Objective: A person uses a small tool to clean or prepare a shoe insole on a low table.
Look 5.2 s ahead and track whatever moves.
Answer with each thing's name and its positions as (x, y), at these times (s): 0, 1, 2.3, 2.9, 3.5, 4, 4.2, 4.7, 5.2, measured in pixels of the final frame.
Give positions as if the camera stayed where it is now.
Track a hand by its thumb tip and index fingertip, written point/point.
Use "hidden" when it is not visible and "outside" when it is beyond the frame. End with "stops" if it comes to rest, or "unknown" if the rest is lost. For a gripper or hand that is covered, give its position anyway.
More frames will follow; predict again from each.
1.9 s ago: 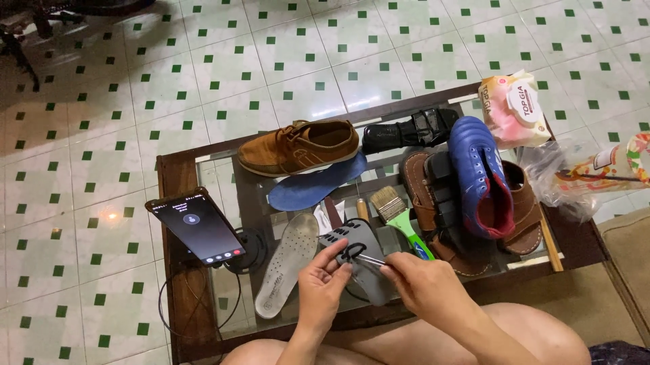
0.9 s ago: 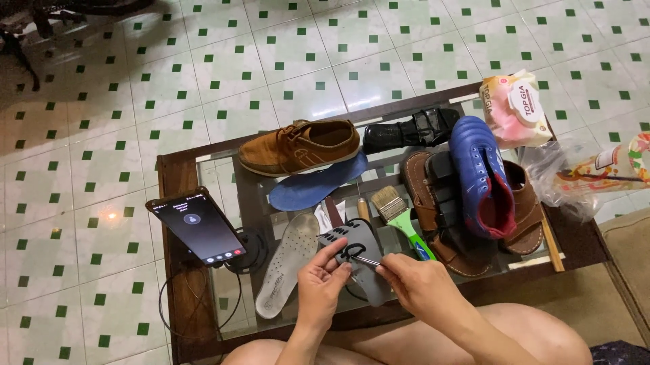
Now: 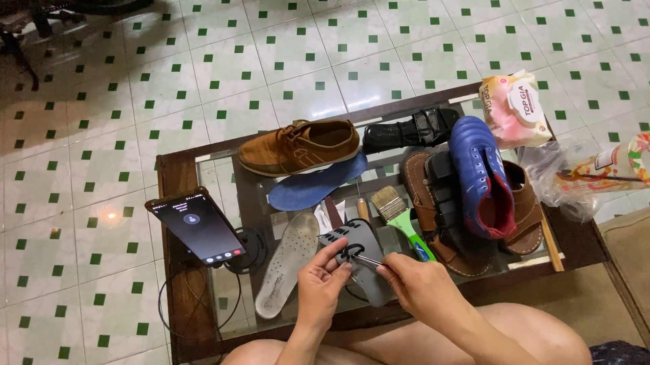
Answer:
grey insole laced with black cord: (361, 262) (362, 262) (362, 263) (362, 263) (362, 263) (374, 279) (376, 283) (372, 301) (370, 303)
metal tweezers: (371, 262) (371, 262) (370, 263) (372, 263) (371, 264) (390, 259) (389, 265) (387, 279) (387, 279)
black shoelace: (350, 247) (351, 248) (351, 249) (351, 249) (352, 250) (357, 248) (358, 251) (364, 262) (364, 264)
left hand: (348, 270)/(346, 241) (350, 269)/(348, 241) (350, 271)/(347, 242) (349, 270)/(347, 243) (350, 271)/(348, 242) (349, 269)/(354, 243) (349, 268)/(357, 245) (352, 274)/(367, 255) (353, 275)/(368, 256)
right hand: (383, 272)/(390, 272) (382, 272)/(392, 274) (382, 273)/(390, 274) (383, 272)/(393, 274) (381, 274)/(388, 273) (406, 270)/(406, 261) (404, 274)/(406, 268) (406, 285)/(405, 278) (405, 285)/(408, 281)

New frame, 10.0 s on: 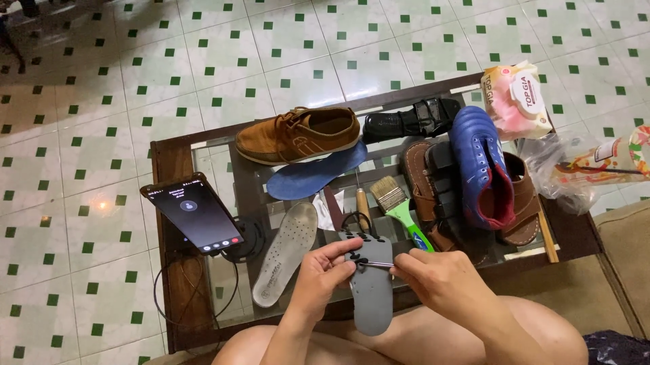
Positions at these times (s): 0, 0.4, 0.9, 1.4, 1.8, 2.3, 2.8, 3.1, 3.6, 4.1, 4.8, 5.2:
right hand: (396, 271)/(405, 271) (398, 269)/(406, 268) (396, 270)/(401, 268) (394, 270)/(404, 268) (393, 269)/(401, 268) (392, 267)/(400, 266) (390, 268)/(399, 266) (391, 264)/(399, 264) (389, 268)/(395, 266) (391, 269)/(394, 264) (391, 267)/(394, 262) (392, 264)/(399, 262)

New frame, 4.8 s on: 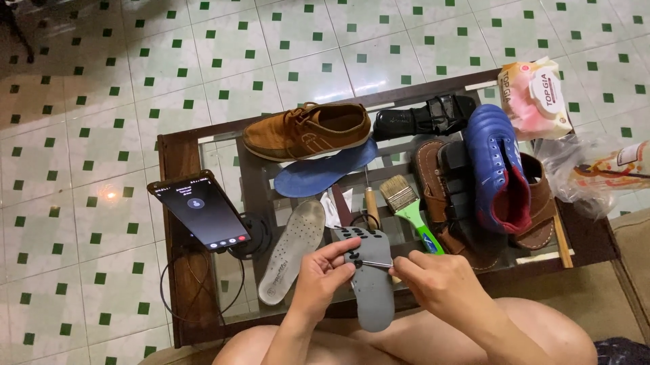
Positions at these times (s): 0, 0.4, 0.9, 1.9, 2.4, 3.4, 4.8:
metal tweezers: (381, 265) (382, 265) (381, 264) (379, 263) (379, 264) (376, 265) (397, 250)
right hand: (398, 272)/(402, 267) (399, 270)/(407, 268) (398, 270)/(403, 268) (396, 272)/(403, 269) (395, 271)/(404, 270) (394, 273)/(399, 268) (414, 263)/(415, 253)

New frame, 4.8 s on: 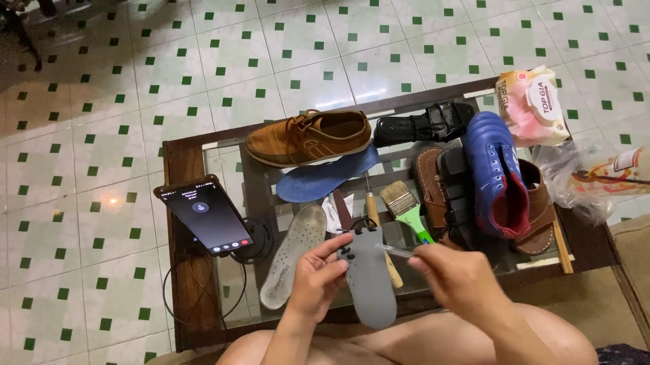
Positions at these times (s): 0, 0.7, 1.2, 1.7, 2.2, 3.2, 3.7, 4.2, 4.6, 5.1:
grey insole laced with black cord: (369, 277) (351, 282) (358, 285) (375, 288) (367, 273) (375, 280) (381, 281) (384, 280) (360, 255) (366, 265)
metal tweezers: (399, 252) (394, 270) (405, 270) (410, 262) (415, 254) (396, 236) (392, 237) (399, 238) (396, 238) (395, 301)
black shoelace: (349, 249) (368, 245) (373, 246) (374, 246) (362, 240) (363, 239) (358, 242) (361, 243) (367, 280) (371, 275)
left hand: (344, 268)/(349, 237) (341, 270)/(359, 242) (347, 273)/(364, 246) (356, 281)/(366, 246) (351, 267)/(357, 245) (341, 260)/(356, 245) (356, 274)/(364, 256) (351, 271)/(360, 247) (345, 256)/(347, 246) (350, 262)/(353, 253)
right hand: (415, 265)/(416, 256) (407, 276)/(411, 271) (411, 276)/(421, 274) (413, 272)/(408, 265) (437, 261)/(446, 263) (393, 255)/(388, 263) (393, 255)/(394, 266) (400, 248)/(409, 263) (398, 253)/(389, 251) (377, 291)/(380, 285)

